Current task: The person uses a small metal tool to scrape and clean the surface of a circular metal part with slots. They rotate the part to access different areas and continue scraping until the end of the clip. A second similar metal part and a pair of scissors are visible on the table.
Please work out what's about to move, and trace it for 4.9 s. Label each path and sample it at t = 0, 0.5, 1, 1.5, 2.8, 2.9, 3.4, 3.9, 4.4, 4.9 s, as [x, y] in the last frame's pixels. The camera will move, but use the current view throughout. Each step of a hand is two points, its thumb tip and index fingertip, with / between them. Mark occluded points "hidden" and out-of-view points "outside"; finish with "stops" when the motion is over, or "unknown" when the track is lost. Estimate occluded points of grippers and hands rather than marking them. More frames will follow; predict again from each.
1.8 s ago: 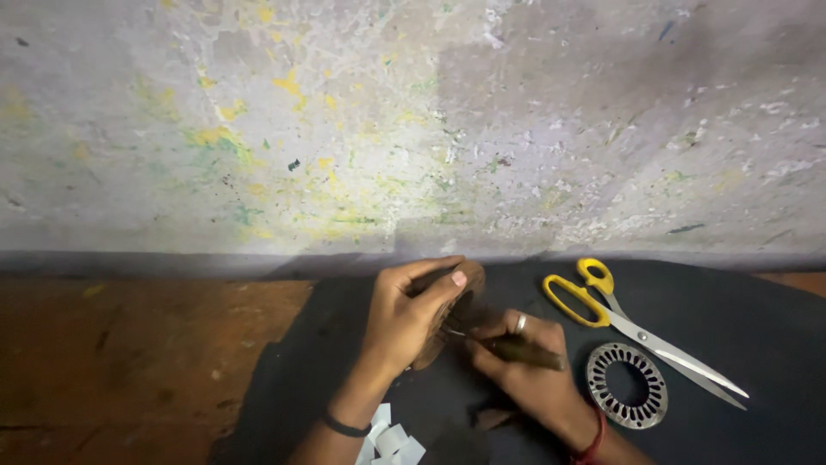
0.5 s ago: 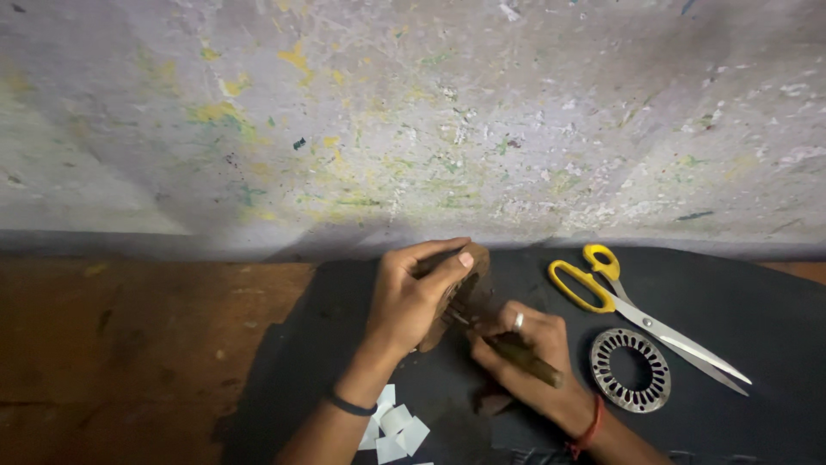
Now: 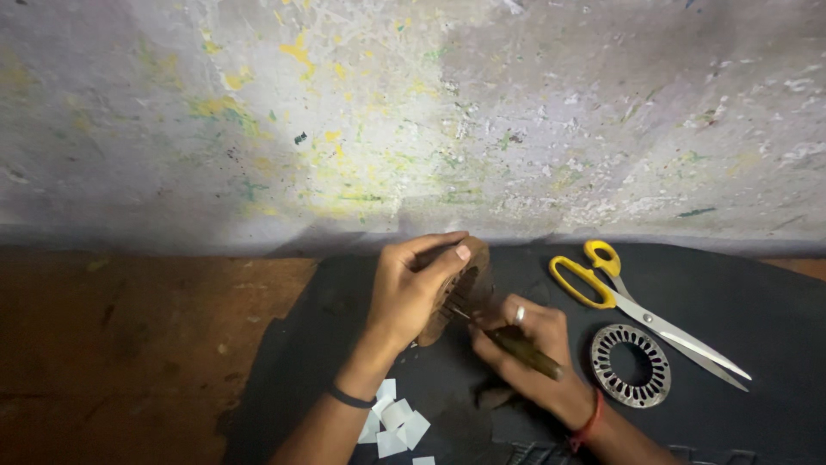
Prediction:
small screwdriver with olive handle: [510, 344] [505, 337] [510, 341] [509, 344] [506, 340] [510, 345] [501, 364] [569, 333] hidden hidden
folded piece of brown sandpaper: [494, 397] [494, 397] [494, 397] [494, 397] [494, 397] [494, 397] [494, 397] [494, 397] [494, 397] [465, 309]
right hand: [475, 330]/[487, 328] [473, 331]/[484, 325] [475, 328]/[486, 324] [473, 328]/[486, 327] [475, 332]/[479, 326] [475, 333]/[482, 327] [465, 343]/[475, 339] [521, 328]/[528, 314] [510, 416]/[497, 374] [467, 330]/[464, 303]

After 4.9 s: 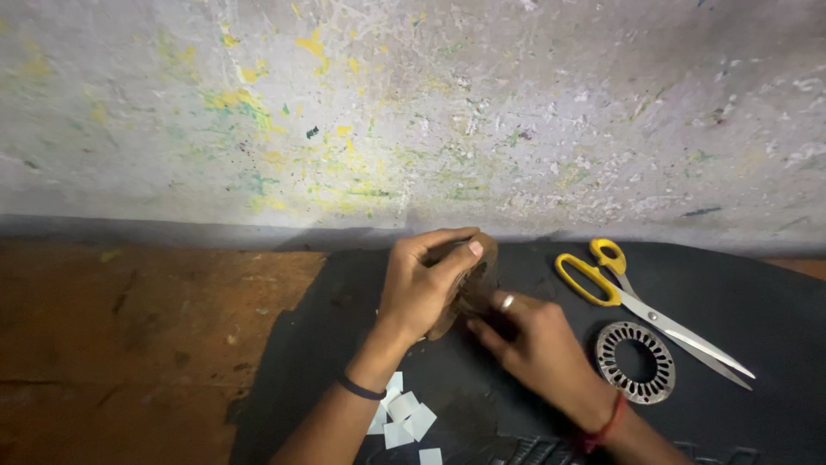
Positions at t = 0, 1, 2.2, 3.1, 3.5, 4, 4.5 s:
folded piece of brown sandpaper: [478, 302] [470, 320] [485, 299] [480, 296] [483, 290] [495, 319] [534, 316]
right hand: [474, 325]/[471, 299] [467, 329]/[462, 321] [475, 336]/[459, 321] [482, 333]/[465, 316] [474, 327]/[465, 315] [504, 332]/[490, 311] [542, 304]/[513, 295]

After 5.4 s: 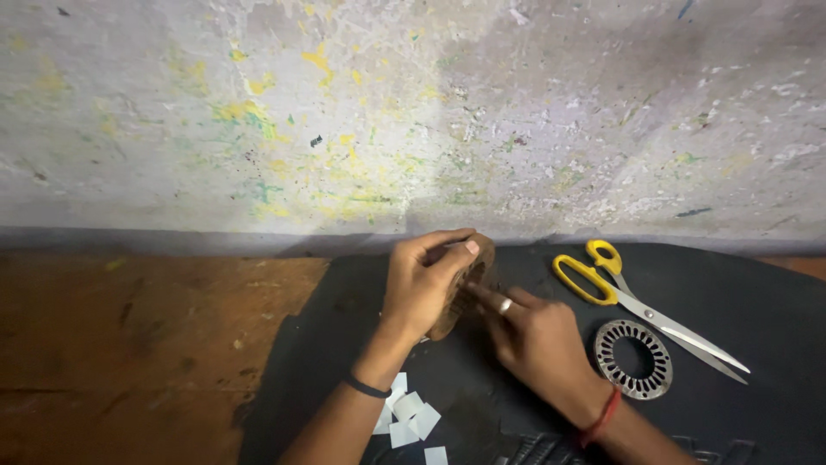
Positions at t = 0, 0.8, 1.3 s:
folded piece of brown sandpaper: [478, 302] [468, 312] [464, 319]
right hand: [490, 320]/[472, 287] [461, 326]/[454, 314] [460, 330]/[453, 332]

